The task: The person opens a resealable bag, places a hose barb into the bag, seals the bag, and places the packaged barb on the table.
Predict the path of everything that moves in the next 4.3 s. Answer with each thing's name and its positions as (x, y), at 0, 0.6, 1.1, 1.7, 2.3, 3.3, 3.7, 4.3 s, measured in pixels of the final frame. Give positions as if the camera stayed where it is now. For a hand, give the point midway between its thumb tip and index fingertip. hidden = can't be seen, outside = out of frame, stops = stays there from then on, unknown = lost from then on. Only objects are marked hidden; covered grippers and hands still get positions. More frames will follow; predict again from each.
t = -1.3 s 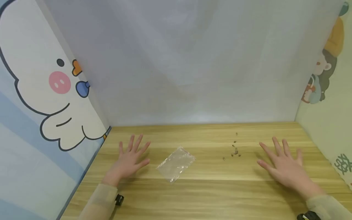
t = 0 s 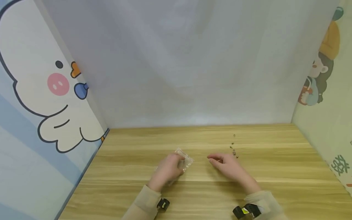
clear resealable plastic bag: (181, 160) (183, 163) (187, 169) (190, 170) (190, 171) (189, 174) stops
left hand: (181, 162) (183, 165) (187, 168) (189, 168) (189, 168) (190, 167) (195, 165) (196, 164)
right hand: (205, 155) (200, 164) (200, 165) (199, 167) (197, 167) stops

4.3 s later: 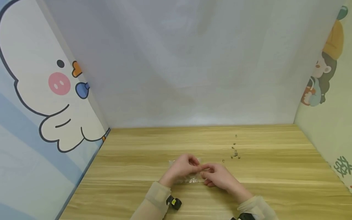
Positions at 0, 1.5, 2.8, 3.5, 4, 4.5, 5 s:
clear resealable plastic bag: (190, 176) (190, 171) (191, 170) (193, 170) (194, 171) (196, 170) (197, 170)

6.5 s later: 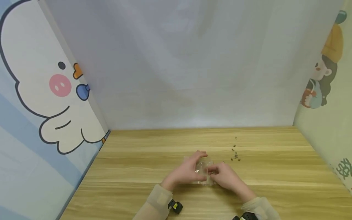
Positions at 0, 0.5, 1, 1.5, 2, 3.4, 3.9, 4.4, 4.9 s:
left hand: (203, 163) (204, 167) (206, 169) (205, 170) stops
right hand: (203, 170) (202, 172) (202, 173) (201, 173) (200, 171) (198, 173) (198, 173) (204, 169) (215, 159)

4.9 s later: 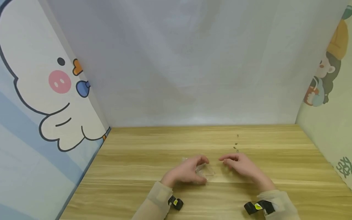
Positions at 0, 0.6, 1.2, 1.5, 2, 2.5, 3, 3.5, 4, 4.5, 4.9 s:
tiny metal hose barb: (225, 161) (225, 161) (225, 161) (225, 161) (225, 162) (224, 163) (224, 164) (224, 165) (222, 165) (216, 168) (211, 168)
right hand: (216, 157) (222, 156) (220, 158) (219, 158) (219, 159) (219, 160) (220, 162) (220, 163) (217, 163) (212, 165) (208, 166)

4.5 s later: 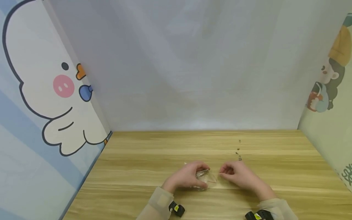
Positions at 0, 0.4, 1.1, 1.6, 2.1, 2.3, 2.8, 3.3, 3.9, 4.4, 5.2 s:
tiny metal hose barb: (219, 174) (215, 174) (212, 176) (208, 177) (206, 180) stops
right hand: (215, 171) (211, 172) (208, 173) (205, 174) (205, 173) (205, 172) (210, 169) (227, 161) (238, 160) stops

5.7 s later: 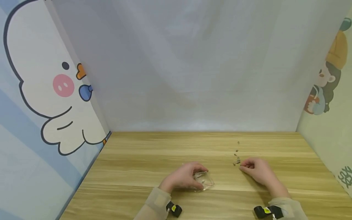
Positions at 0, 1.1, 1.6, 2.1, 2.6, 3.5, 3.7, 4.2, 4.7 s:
tiny metal hose barb: (241, 166) (241, 167) (239, 171) (230, 171) (219, 173) (209, 179) (208, 181) (205, 181) hidden
right hand: (234, 164) (235, 165) (232, 169) (225, 168) (214, 169) (205, 176) stops

